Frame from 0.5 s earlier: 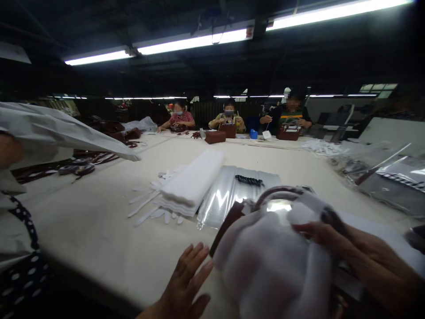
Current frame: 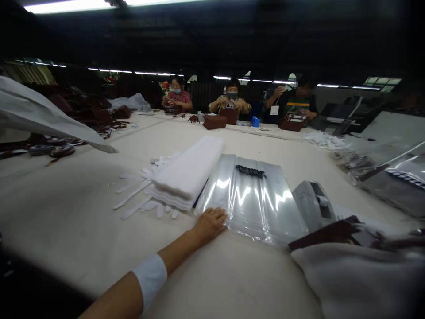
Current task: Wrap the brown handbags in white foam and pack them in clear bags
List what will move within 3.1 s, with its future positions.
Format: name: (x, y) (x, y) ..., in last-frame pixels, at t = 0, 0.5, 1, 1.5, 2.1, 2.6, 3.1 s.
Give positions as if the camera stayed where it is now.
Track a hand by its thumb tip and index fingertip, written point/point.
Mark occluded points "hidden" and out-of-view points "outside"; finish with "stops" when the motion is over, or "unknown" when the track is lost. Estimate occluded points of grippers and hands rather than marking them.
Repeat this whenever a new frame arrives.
brown handbag wrapped in white foam: (341, 271) (360, 263) stops
left hand: (226, 228)/(229, 217) (227, 211)/(228, 200) (225, 206)/(225, 200) (225, 207)/(231, 198) (226, 207)/(233, 202) (222, 204)/(222, 206) (232, 203)/(234, 197)

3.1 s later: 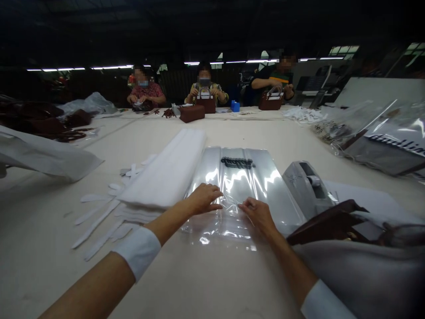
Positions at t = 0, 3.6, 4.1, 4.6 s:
brown handbag wrapped in white foam: (359, 261) (359, 261) (337, 282) (317, 302)
clear plastic bag with black logo: (232, 197) hidden (233, 281) hidden
left hand: (220, 206)/(222, 198) (223, 201)/(220, 203) (234, 202)/(224, 206) (250, 234)/(241, 232)
right hand: (240, 204)/(244, 210) (368, 250)/(344, 198) unknown

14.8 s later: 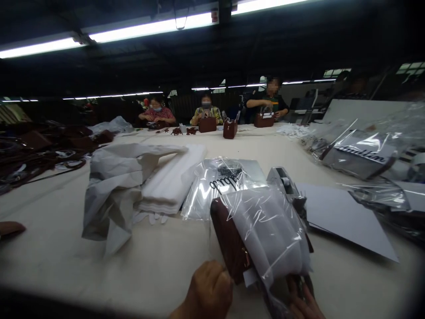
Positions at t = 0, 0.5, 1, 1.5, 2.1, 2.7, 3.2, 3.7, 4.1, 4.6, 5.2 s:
brown handbag wrapped in white foam: hidden (246, 237) (243, 229) (241, 230) (249, 221) (229, 184) (216, 183) (194, 167) (153, 130) (142, 151) (180, 167)
clear plastic bag with black logo: (249, 217) (239, 225) (233, 210) (241, 214) (253, 208) (231, 181) (223, 181) (198, 166) (171, 128) (154, 152) (190, 169)
left hand: (224, 270)/(225, 286) (211, 287)/(211, 301) (261, 275)/(252, 244) (237, 245)/(238, 220) (221, 237)/(210, 208) (195, 180)/(196, 173) (194, 159)/(192, 165) (175, 122)/(168, 127) (73, 45)/(93, 83) (72, 82)/(82, 107) (145, 118)/(147, 131)

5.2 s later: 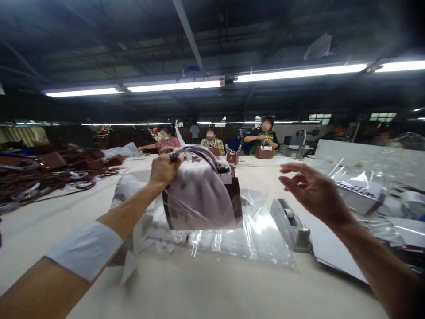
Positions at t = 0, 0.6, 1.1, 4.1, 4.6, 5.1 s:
brown handbag wrapped in white foam: (201, 193) (221, 189) (237, 180) (236, 232) stops
clear plastic bag with black logo: (209, 195) (223, 192) (238, 179) (234, 228) stops
white cardboard sheet: (335, 250) (335, 250) (335, 250) hidden (341, 242) (355, 235)
left hand: (182, 155)/(179, 163) (212, 156)/(208, 158) (215, 166)/(213, 166) (207, 265)/(205, 239) unknown
right hand: (275, 185)/(274, 174) (268, 213)/(256, 206) (288, 221)/(280, 224) unknown

